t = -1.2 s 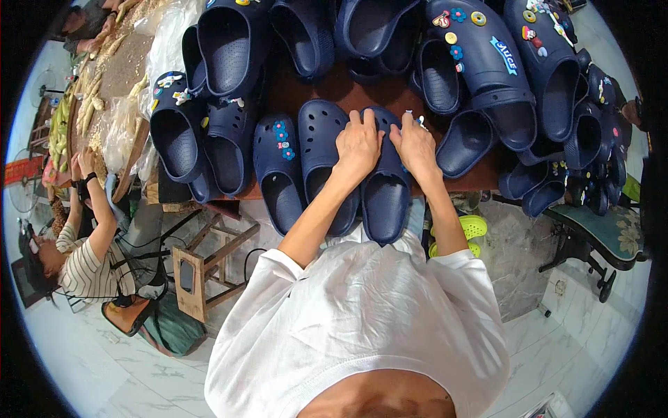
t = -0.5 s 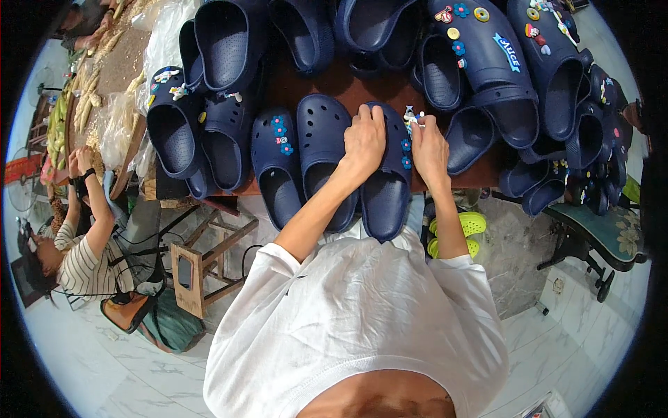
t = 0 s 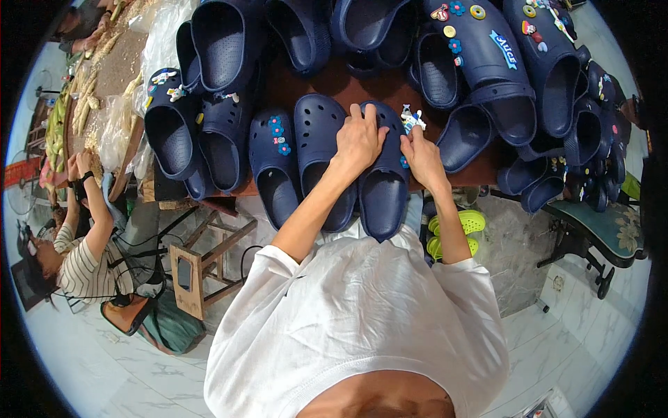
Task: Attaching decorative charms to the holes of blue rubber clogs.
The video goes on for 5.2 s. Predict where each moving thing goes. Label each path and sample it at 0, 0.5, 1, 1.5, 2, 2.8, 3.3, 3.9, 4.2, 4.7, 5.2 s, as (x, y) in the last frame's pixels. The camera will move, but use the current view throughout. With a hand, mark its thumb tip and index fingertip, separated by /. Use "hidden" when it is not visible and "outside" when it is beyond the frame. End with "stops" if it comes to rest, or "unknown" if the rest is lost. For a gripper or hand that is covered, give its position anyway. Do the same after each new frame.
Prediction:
blue flower charm: (404, 162) (404, 162) hidden hidden hidden (412, 137) stops
left hand: (383, 128)/(368, 114) (372, 124)/(369, 116) (367, 127)/(367, 118) (368, 124)/(369, 116) (410, 108)/(411, 102) (377, 106)/(379, 94) (374, 159)/(371, 145) (366, 152)/(363, 149) (367, 150)/(363, 147) (366, 150)/(365, 145) (377, 177)/(360, 140)
right hand: (401, 137)/(411, 136) (411, 128)/(420, 127) (399, 155)/(410, 153) (413, 155)/(414, 154) (415, 130)/(424, 124) (412, 143)/(415, 134) (386, 142)/(386, 134) (387, 173)/(393, 155) (391, 170)/(395, 154) (390, 171)/(395, 155) (396, 157)/(393, 144)

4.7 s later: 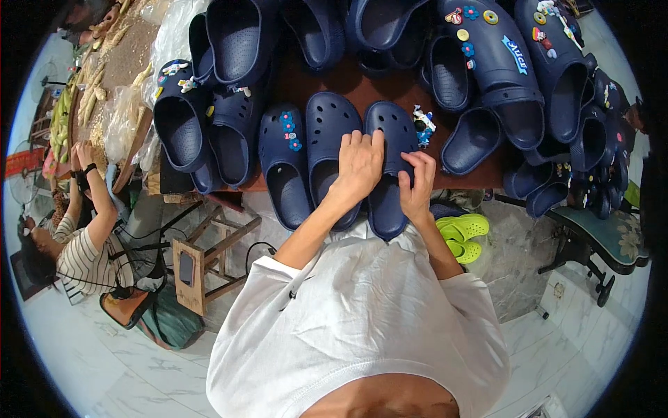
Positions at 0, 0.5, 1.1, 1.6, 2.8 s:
left hand: (377, 148)/(376, 144) (387, 176)/(372, 139) (376, 182)/(362, 139) (376, 182)/(366, 142) (374, 189)/(365, 151)
right hand: (400, 171)/(406, 155) (407, 157)/(405, 144) (377, 159)/(378, 150) (370, 151)/(380, 146) (418, 131)/(427, 125)

